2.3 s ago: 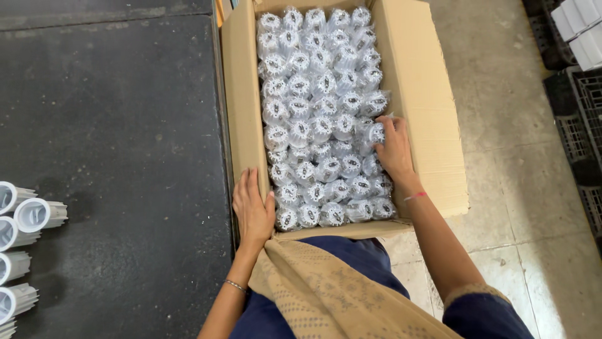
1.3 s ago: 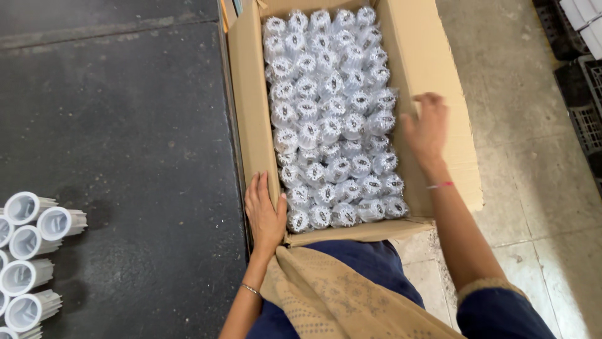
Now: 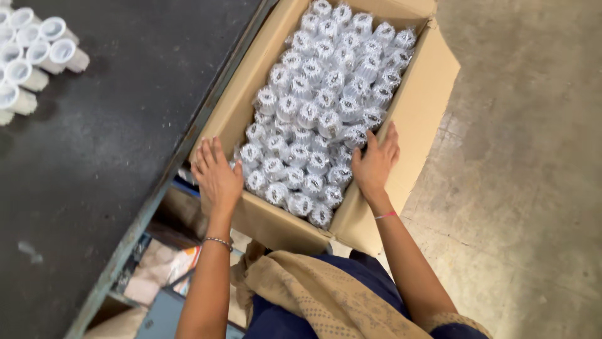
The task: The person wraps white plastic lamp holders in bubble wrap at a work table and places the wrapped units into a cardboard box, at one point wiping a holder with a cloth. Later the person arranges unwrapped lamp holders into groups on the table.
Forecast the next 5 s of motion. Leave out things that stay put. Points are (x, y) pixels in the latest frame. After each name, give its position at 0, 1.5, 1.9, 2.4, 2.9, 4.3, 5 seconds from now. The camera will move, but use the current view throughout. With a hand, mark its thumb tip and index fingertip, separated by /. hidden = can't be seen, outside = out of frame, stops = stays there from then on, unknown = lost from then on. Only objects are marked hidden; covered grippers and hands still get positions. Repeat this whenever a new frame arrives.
blue metal stool: (174, 318) (174, 318) (174, 318) (174, 318) (174, 318) outside outside
left hand: (240, 163)/(215, 137) outside outside outside outside outside outside
right hand: (356, 150)/(368, 132) (375, 61)/(379, 58) (376, 85)/(377, 78) (344, 140)/(346, 136) (295, 204)/(312, 186) (316, 204)/(330, 192) (314, 210)/(323, 193)

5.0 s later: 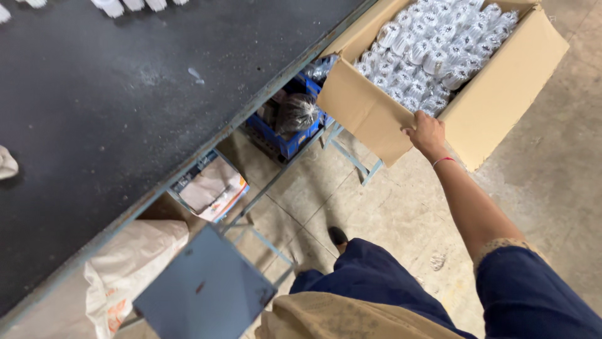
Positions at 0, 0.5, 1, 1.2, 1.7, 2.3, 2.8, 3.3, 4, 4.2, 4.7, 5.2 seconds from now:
blue metal stool: (204, 287) (200, 271) (195, 250) (195, 250) hidden hidden hidden hidden hidden hidden hidden hidden
right hand: (402, 129)/(414, 117) (403, 138)/(409, 128) (358, 115)/(363, 101) (361, 116)/(360, 100) (363, 82)/(369, 81) outside outside outside outside outside outside outside

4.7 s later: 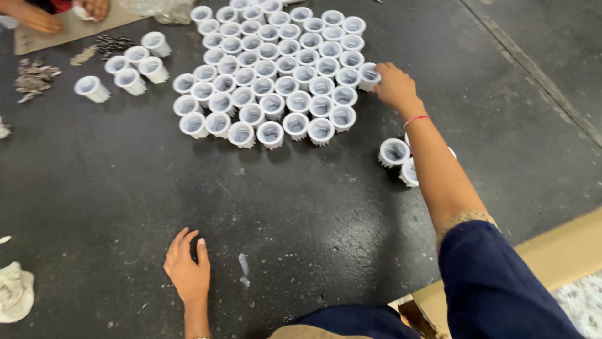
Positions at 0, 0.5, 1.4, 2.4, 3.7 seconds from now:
white plastic lamp holder: (370, 76) (388, 113) (389, 126) (389, 126) (400, 117)
right hand: (371, 89)/(373, 71) (390, 124)/(389, 119) (402, 155)/(386, 133) (406, 155)/(384, 149) (413, 150)/(402, 127)

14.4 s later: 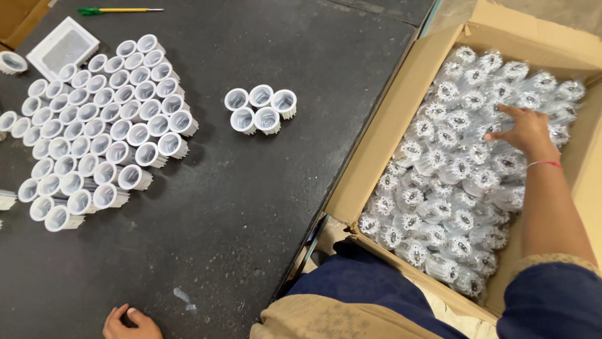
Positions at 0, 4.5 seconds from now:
right hand: (482, 140)/(496, 103) (257, 235)/(257, 234)

